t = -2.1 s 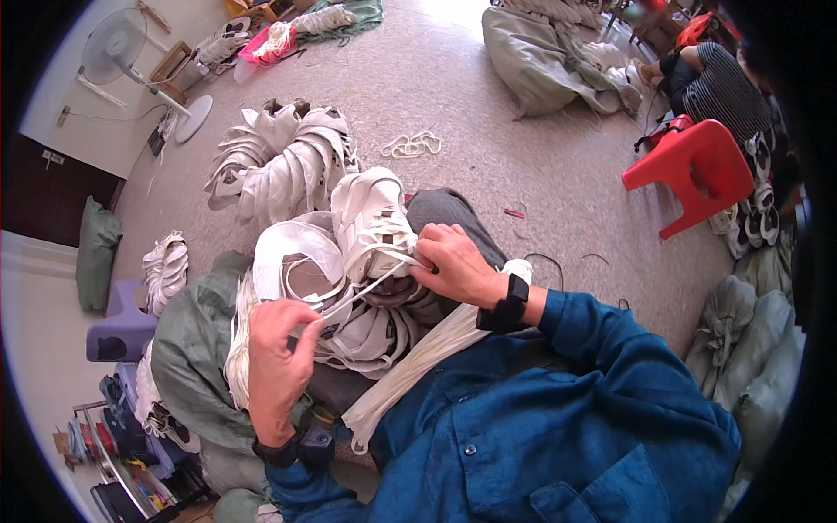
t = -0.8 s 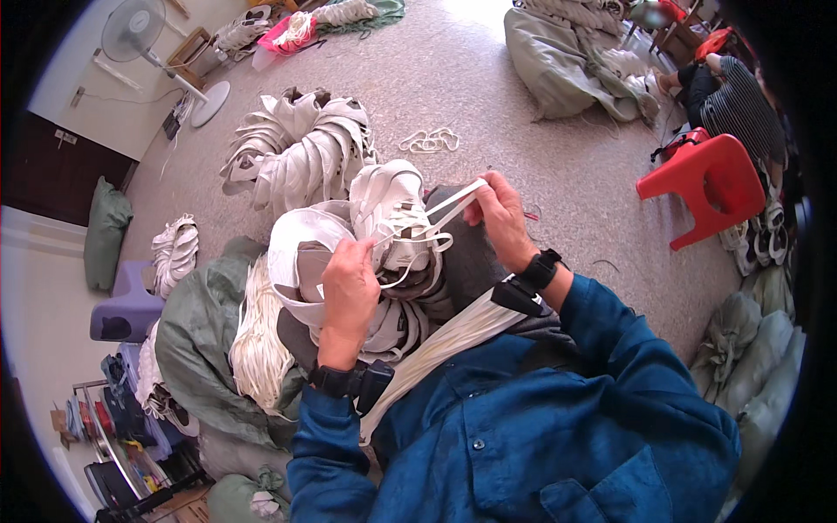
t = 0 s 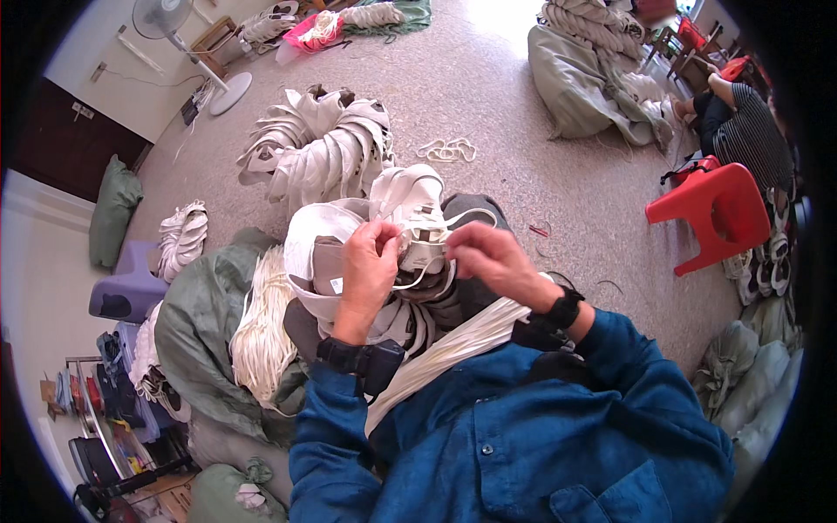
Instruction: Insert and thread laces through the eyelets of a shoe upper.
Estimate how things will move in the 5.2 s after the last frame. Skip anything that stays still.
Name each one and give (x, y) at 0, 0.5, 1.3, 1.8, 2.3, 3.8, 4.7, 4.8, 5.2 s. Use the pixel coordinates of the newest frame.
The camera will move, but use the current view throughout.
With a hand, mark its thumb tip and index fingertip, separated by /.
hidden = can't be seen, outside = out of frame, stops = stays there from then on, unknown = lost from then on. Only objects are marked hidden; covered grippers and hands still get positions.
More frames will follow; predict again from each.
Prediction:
white shoe upper: (411, 216) (411, 214) (415, 219) (413, 219) (410, 220) (364, 243) hidden hidden hidden
white flat shoelace: (429, 233) (433, 230) (433, 250) (436, 250) (425, 243) hidden hidden hidden hidden
nested stack of white shoe uppers: (324, 251) (324, 251) (324, 251) (324, 251) (324, 251) (358, 288) (333, 280) stops
left hand: (397, 237)/(397, 236) (396, 237)/(395, 238) (397, 255)/(393, 252) (392, 242)/(389, 238) (387, 264)/(373, 261) (427, 335)/(428, 321) (375, 318)/(356, 293) (387, 306)/(368, 285) (408, 267)/(401, 263)
right hand: (459, 248)/(450, 244) (425, 259)/(408, 248) (474, 280)/(477, 283) (519, 257)/(521, 250) (455, 268)/(454, 253) (385, 303)/(362, 296) (466, 276)/(456, 256) (470, 274)/(463, 250) (455, 295)/(477, 275)

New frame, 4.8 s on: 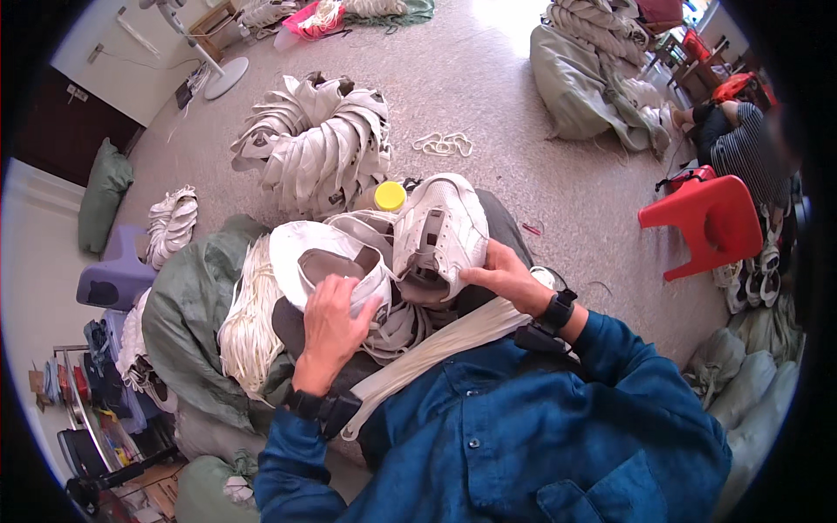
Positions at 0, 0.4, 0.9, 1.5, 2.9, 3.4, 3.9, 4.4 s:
white shoe upper: (439, 237) (438, 230) (428, 222) (428, 218) (426, 225) stops
white flat shoelace: hidden hidden hidden hidden hidden hidden (478, 299) (565, 256)
left hand: (380, 300)/(361, 278) (402, 261)/(395, 257) (414, 233)/(413, 209) (413, 224)/(409, 222) (402, 265)/(390, 256) (434, 293)/(427, 290) (448, 312)/(451, 308) (358, 367)/(358, 365)
right hand: (464, 270)/(458, 246) (449, 291)/(471, 272) (443, 275)/(453, 265) (442, 278)/(447, 256) (448, 281)/(446, 248) (481, 296)/(482, 290) (499, 294)/(500, 293) (612, 216)/(614, 240)

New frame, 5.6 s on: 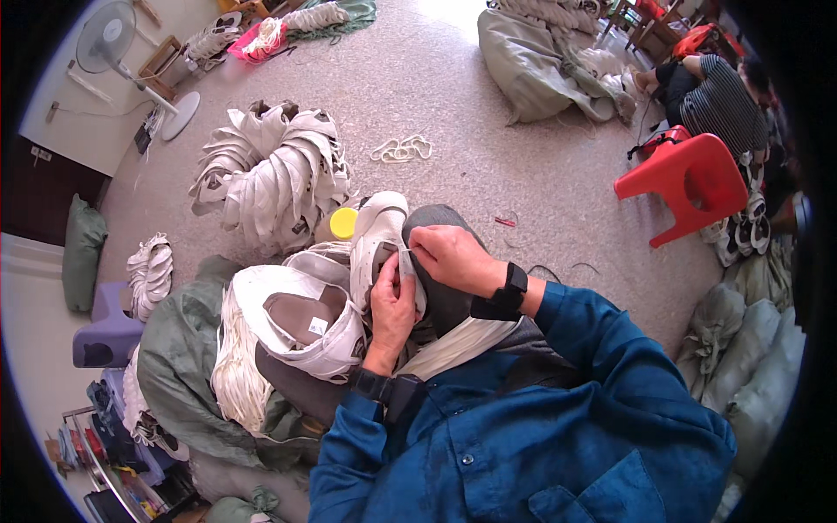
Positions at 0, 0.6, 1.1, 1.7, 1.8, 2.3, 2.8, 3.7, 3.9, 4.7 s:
white flat shoelace: (407, 252) (396, 253) (385, 250) (354, 260) (379, 265) (467, 240) (441, 242) (455, 282) (417, 254) (420, 242)
left hand: (412, 274)/(402, 251) (414, 273)/(407, 257) (394, 255)/(403, 257) (317, 289)/(336, 287) (358, 284)/(373, 276) (409, 333)/(419, 334) (430, 300)/(433, 302) (416, 316)/(416, 317) (427, 300)/(424, 298) (381, 222)/(374, 212)
right hand: (418, 250)/(419, 245) (407, 251)/(413, 250) (406, 267)/(412, 262) (403, 255)/(401, 241) (400, 261)/(395, 254) (520, 170)/(508, 163) (453, 287)/(453, 287) (500, 262)/(495, 257) (447, 291)/(438, 282) (424, 306)/(421, 298)

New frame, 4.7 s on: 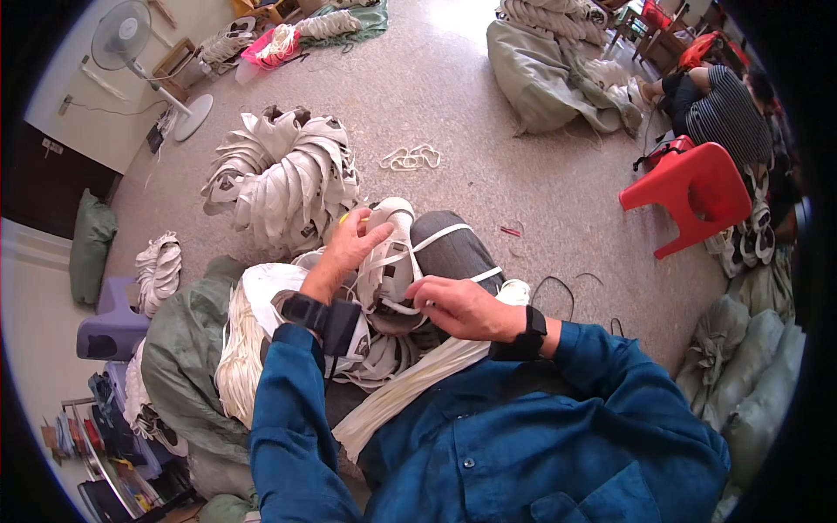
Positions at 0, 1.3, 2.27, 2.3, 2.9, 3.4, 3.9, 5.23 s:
white shoe upper: (390, 261) (408, 269) (410, 274) (411, 274) (411, 273) (407, 279) (403, 291) (405, 272)
white flat shoelace: (432, 245) (450, 240) (445, 242) (446, 243) (446, 237) (449, 233) (393, 260) (456, 237)
left hand: (396, 225)/(389, 216) (410, 271)/(418, 248) (415, 269)/(417, 237) (415, 269)/(417, 236) (417, 265)/(417, 236) (407, 248)/(416, 233) (394, 250)/(394, 233) (363, 270)/(360, 269)
right hand: (433, 306)/(429, 298) (493, 266)/(485, 259) (467, 270)/(468, 265) (461, 272)/(461, 267) (432, 265)/(432, 260) (424, 261)/(423, 256) (385, 233)/(384, 226) (555, 193)/(541, 192)

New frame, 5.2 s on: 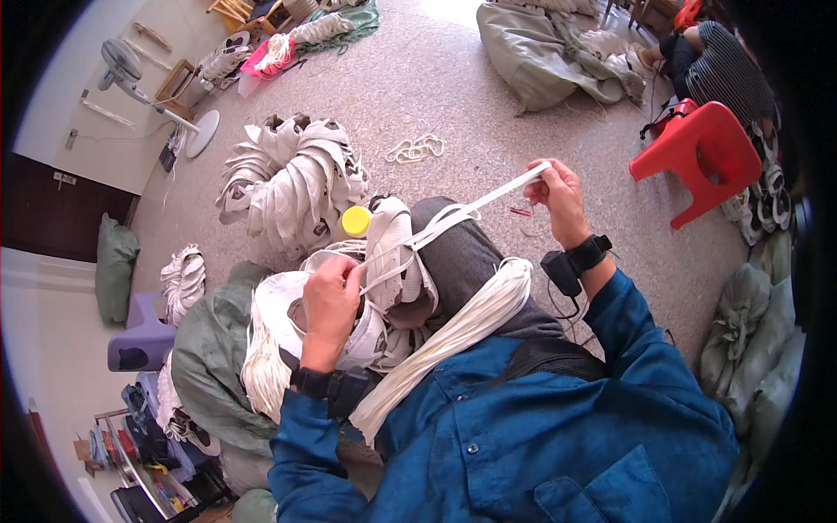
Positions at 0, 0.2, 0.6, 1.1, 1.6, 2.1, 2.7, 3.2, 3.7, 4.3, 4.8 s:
white shoe upper: (396, 261) (396, 261) (398, 261) (393, 238) (393, 241) (393, 245) (402, 259) (393, 252) stops
white flat shoelace: (445, 222) (444, 228) (432, 232) (440, 225) (440, 224) (439, 228) (410, 259) (431, 251) (429, 248) (400, 255) (406, 250)
left hand: (358, 264)/(356, 263) (374, 249)/(368, 249) (389, 243)/(390, 245) (386, 249)/(386, 243) (391, 259)/(388, 249) (382, 256)/(382, 253) (390, 256)/(384, 255) (425, 283)/(419, 268) (413, 291)/(421, 291) (375, 320)/(370, 302) (385, 312)/(385, 303)
right hand: (543, 166)/(529, 167) (526, 200)/(521, 195) (421, 282)/(405, 267) (389, 286)/(386, 286) (406, 264)/(405, 258) (396, 271)/(406, 270) (451, 383)/(462, 392) (505, 203)/(492, 224) (493, 212)/(483, 214) (394, 304)/(392, 297) (405, 312)/(402, 303)

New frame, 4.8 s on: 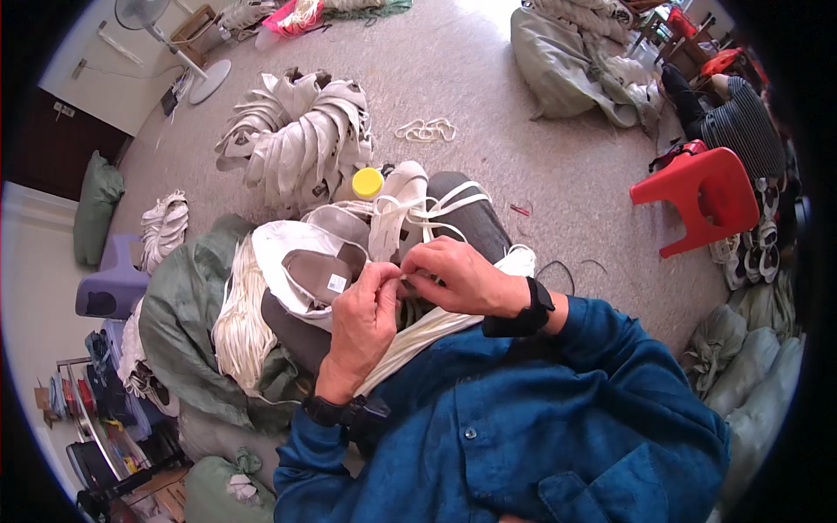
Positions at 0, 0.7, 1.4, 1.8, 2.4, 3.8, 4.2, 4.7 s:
white flat shoelace: (425, 216) (422, 303) (434, 232) (424, 231) (413, 239) (461, 260) (425, 252) (430, 252)
left hand: (392, 276)/(394, 267) (421, 239)/(382, 210) (454, 289)/(449, 287) (453, 290)/(452, 285) (454, 283)/(450, 278) (447, 304)/(441, 307) (450, 306)/(442, 304) (439, 263)/(436, 266)
right hand: (413, 280)/(411, 271) (438, 511)/(434, 507) (440, 192)/(440, 184) (391, 176)/(385, 168) (403, 206)/(405, 200) (508, 223)/(500, 233) (435, 223)/(432, 216) (431, 237)/(433, 232)

